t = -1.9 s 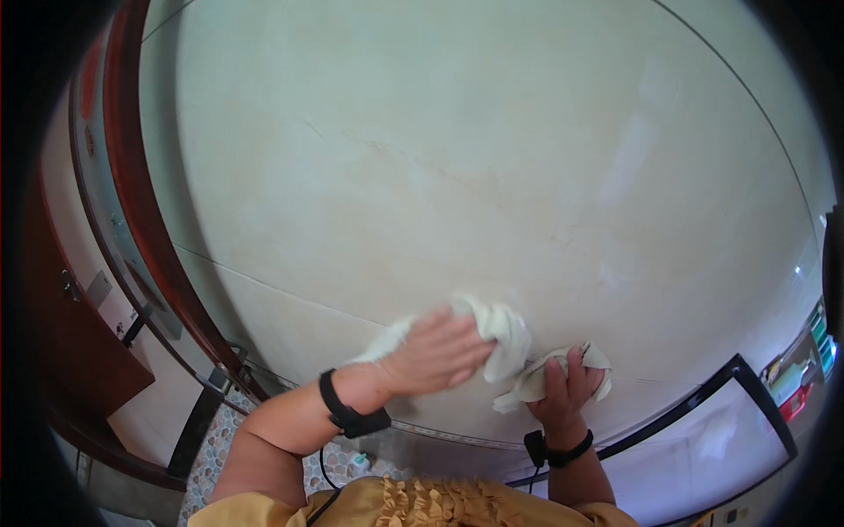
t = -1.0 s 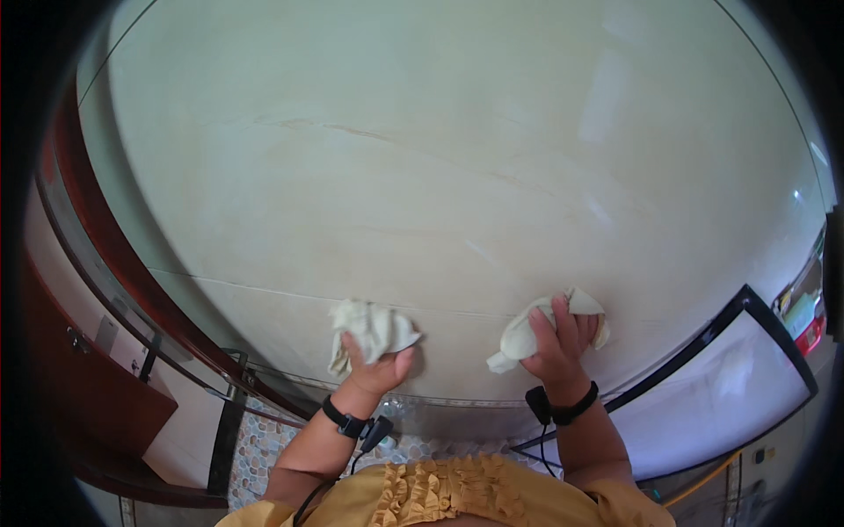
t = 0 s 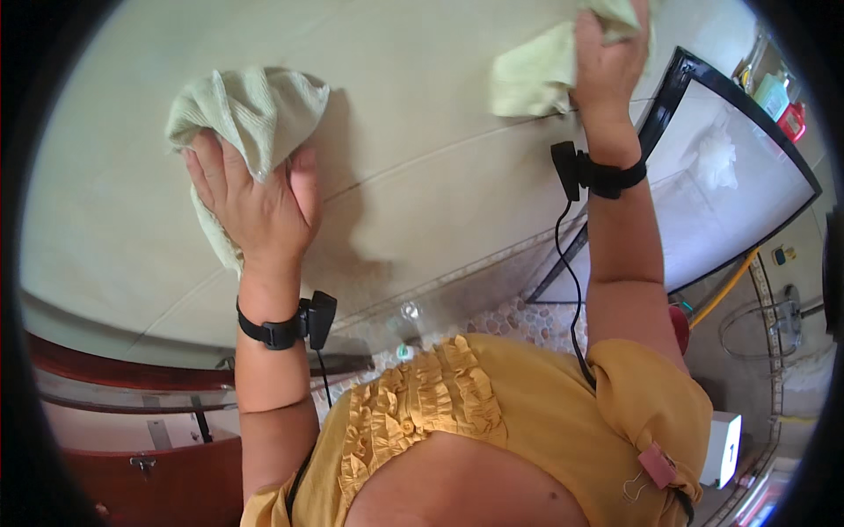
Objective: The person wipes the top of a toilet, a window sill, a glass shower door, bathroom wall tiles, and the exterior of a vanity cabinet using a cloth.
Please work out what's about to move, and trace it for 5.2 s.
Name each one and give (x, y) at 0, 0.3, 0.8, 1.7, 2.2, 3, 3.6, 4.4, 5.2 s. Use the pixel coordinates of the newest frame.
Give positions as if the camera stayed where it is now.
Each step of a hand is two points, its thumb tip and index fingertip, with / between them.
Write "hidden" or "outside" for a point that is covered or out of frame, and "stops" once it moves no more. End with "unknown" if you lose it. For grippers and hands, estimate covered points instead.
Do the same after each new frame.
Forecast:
pale green cloth: (251, 116) (320, 128) (280, 267) (375, 287) (421, 346) (474, 409) (467, 464) hidden (425, 397)
pale green cloth: (547, 69) (545, 159) (449, 195) (431, 205) (439, 214) (451, 387) hidden hidden hidden
round gray plastic stool: hidden hidden hidden hidden (431, 451) (431, 451) (431, 451) hidden (431, 469)
left hand: (305, 148)/(276, 103) (372, 173)/(340, 125) (296, 281)/(285, 267) (360, 285)/(363, 275) (307, 271)/(281, 267) (460, 386)/(450, 376) (472, 460)/(474, 454) (370, 465)/(370, 465) (418, 387)/(419, 389)
right hand: (586, 10)/outside (548, 126)/(574, 104) (432, 196)/(437, 171) (418, 212)/(417, 178) (429, 230)/(407, 224) (450, 378)/(444, 383) (524, 338)/(520, 333) (512, 456)/(512, 464) (459, 459)/(459, 458)

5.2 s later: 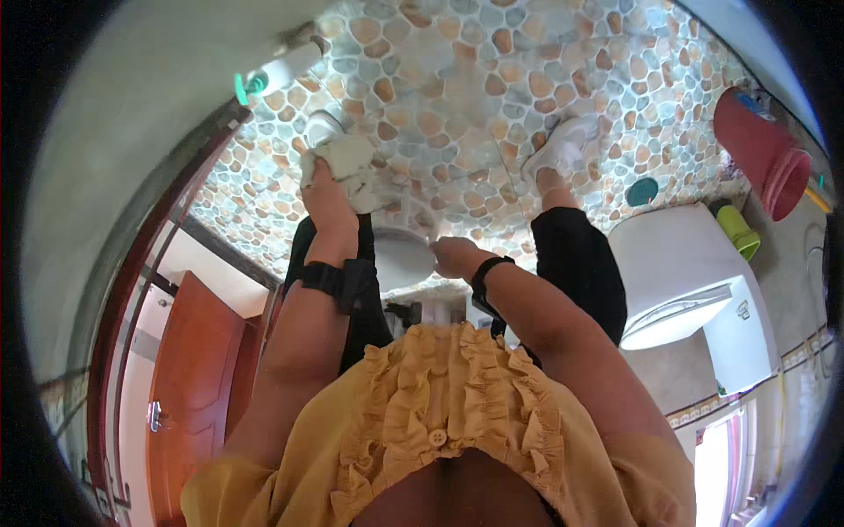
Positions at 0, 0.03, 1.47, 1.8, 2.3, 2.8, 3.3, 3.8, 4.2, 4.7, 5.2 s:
pale green cloth: (346, 171) (345, 171) (321, 154) (328, 154) (328, 158) (322, 158) (304, 151) (303, 131) (254, 122) (275, 160) (256, 193)
round gray plastic stool: (401, 248) (401, 248) (454, 223) (441, 211) (482, 190) (513, 149) (446, 208) (448, 219) (437, 216) hidden hidden
left hand: (321, 156)/(329, 151) (315, 156)/(324, 151) (293, 144)/(300, 137) (296, 151)/(305, 141) (302, 152)/(307, 143) (295, 153)/(304, 143) (273, 151)/(285, 142) (279, 115)/(283, 113) (223, 119)/(233, 106) (227, 152)/(242, 108) (160, 196)/(194, 145)
right hand: (443, 263)/(441, 254) (437, 262)/(434, 251) (477, 213)/(474, 187) (407, 210)/(379, 190) (485, 148)/(477, 98) (454, 160)/(445, 134) (434, 196)/(442, 166) (448, 210)/(449, 182) (451, 211)/(452, 189) (413, 84)/(407, 74) (189, 163)/(198, 104)

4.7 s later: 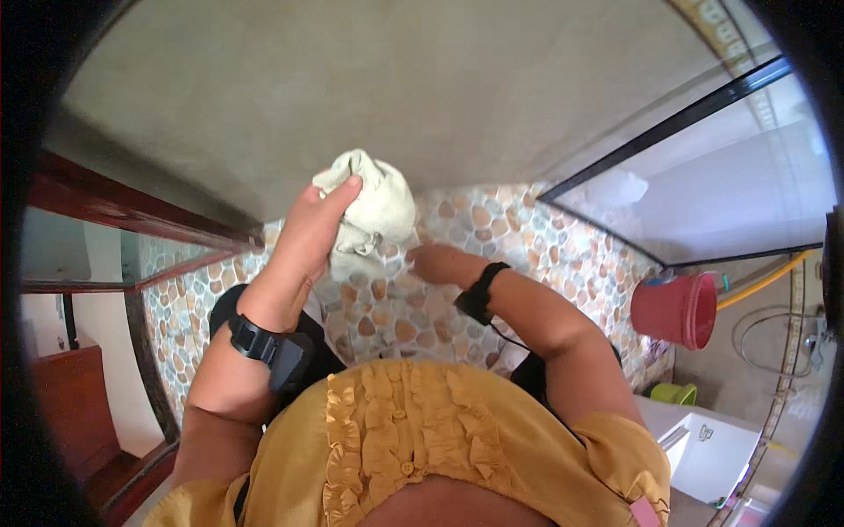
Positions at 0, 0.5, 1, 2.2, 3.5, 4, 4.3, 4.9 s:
pale green cloth: (363, 217) (350, 216) (352, 211) (313, 177) (311, 197) (337, 195) (331, 202) (331, 194)
pale green cloth: hidden (382, 160) (399, 120) outside (573, 102) (699, 29) (665, 67) (443, 61)
left hand: (358, 175)/(368, 171) (329, 136)/(376, 140) (329, 150)/(360, 137) (283, 120)/(310, 121) (281, 138)/(293, 136) (312, 140)/(320, 141) (303, 148)/(314, 149) (310, 131)/(322, 129)
right hand: (416, 270)/(411, 264) (368, 142)/(369, 136) (458, 83)/(415, 98) unknown

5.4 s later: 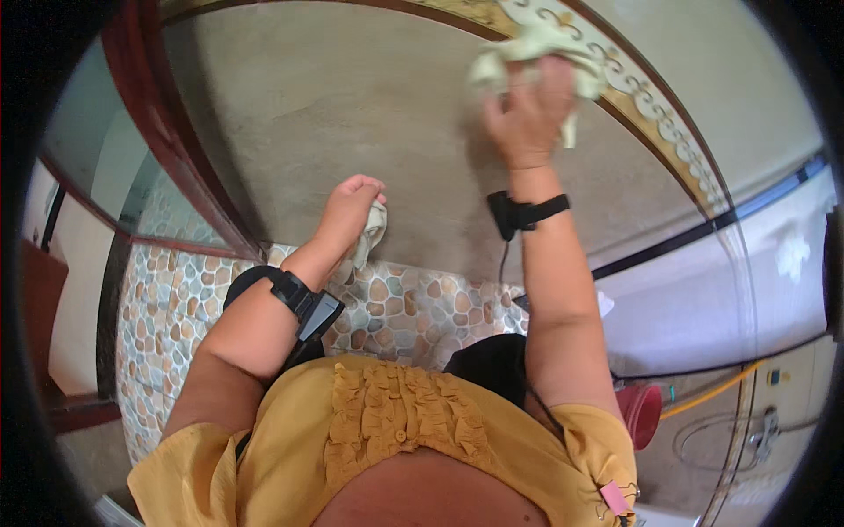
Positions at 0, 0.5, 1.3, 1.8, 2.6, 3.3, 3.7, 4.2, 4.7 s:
pale green cloth: (369, 231) (346, 213) (252, 168) (235, 178) (220, 195) (222, 205) (219, 200) (242, 208) (281, 191)
pale green cloth: (535, 63) (405, 177) (426, 145) (449, 42) (325, 183) (216, 55) (273, 171) (306, 69) (523, 4)
glass door with red-brown frame: (125, 152) (125, 152) (73, 137) (67, 158) (91, 189) (85, 163) (79, 149) (75, 136) hidden
left hand: (375, 184)/(383, 187) (337, 166)/(346, 165) (236, 110)/(200, 103) (161, 152)/(204, 131) (162, 190)/(203, 158) (168, 194)/(210, 167) (162, 196)/(205, 170) (186, 181)/(224, 168) (234, 150)/(261, 149)
right hand: (481, 90)/(507, 57) (418, 205)/(398, 196) (430, 145)/(435, 118) (406, 68)/(433, 24) (311, 209)/(295, 203) (173, 103)/(150, 98) (254, 202)/(238, 202) (317, 109)/(288, 97) (510, 28)/outside

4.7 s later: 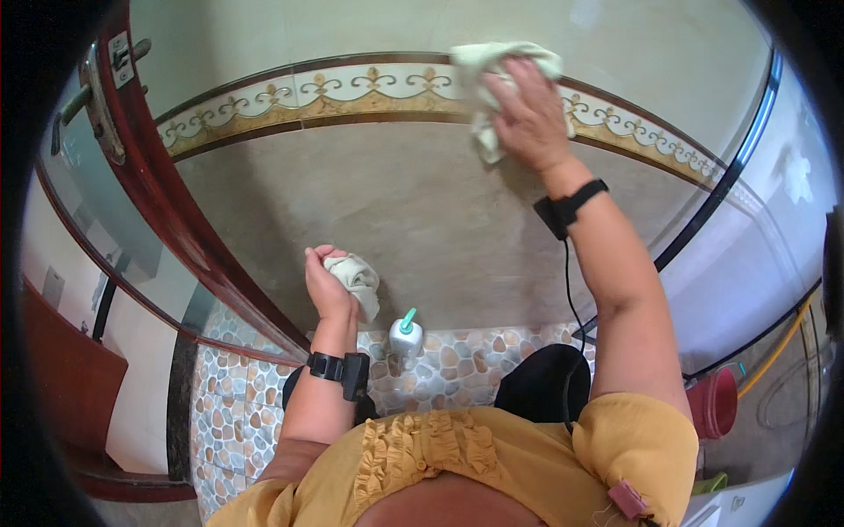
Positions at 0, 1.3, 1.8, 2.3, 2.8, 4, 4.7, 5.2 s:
pale green cloth: (355, 281) (613, 133) (611, 200) (333, 178) (277, 228) (390, 184) (475, 289) (388, 206)
pale green cloth: (504, 84) (564, 246) (554, 261) (555, 256) (554, 247) (548, 245) (558, 262) (552, 272)
glass door with red-brown frame: (132, 217) (185, 292) stops
left hand: (306, 251)/(330, 248) (626, 147)/(643, 133) (615, 169)/(632, 178) (372, 179)/(347, 130) (304, 244)/(290, 240) (393, 162)/(384, 143) (483, 296)/(492, 291) (398, 209)/(401, 194)
right hand: (501, 107)/(487, 76) (587, 235)/(576, 220) (583, 238)/(570, 228) (577, 238)/(563, 229) (573, 230)/(558, 219) (573, 227)/(556, 218) (584, 223)/(572, 219) (575, 223)/(564, 223)

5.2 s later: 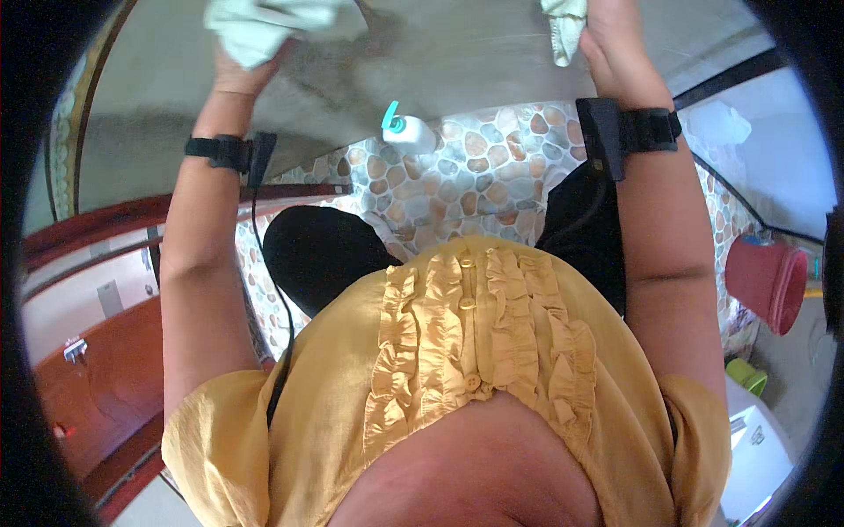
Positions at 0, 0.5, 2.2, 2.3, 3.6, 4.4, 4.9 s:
pale green cloth: (274, 21) (293, 82) (299, 115) (298, 120) (255, 63) (191, 112) (138, 110)
pale green cloth: (564, 24) (493, 55) (499, 18) (492, 23) (483, 13) (462, 7) (460, 14)
left hand: (289, 16)/outside (234, 66)/(231, 60) (288, 111)/(296, 100) (291, 114)/(301, 103) (188, 94)/(200, 73) (195, 107)/(177, 117) (178, 65)/(130, 68)
right hand: outside (498, 20)/(480, 29) outside outside outside outside outside

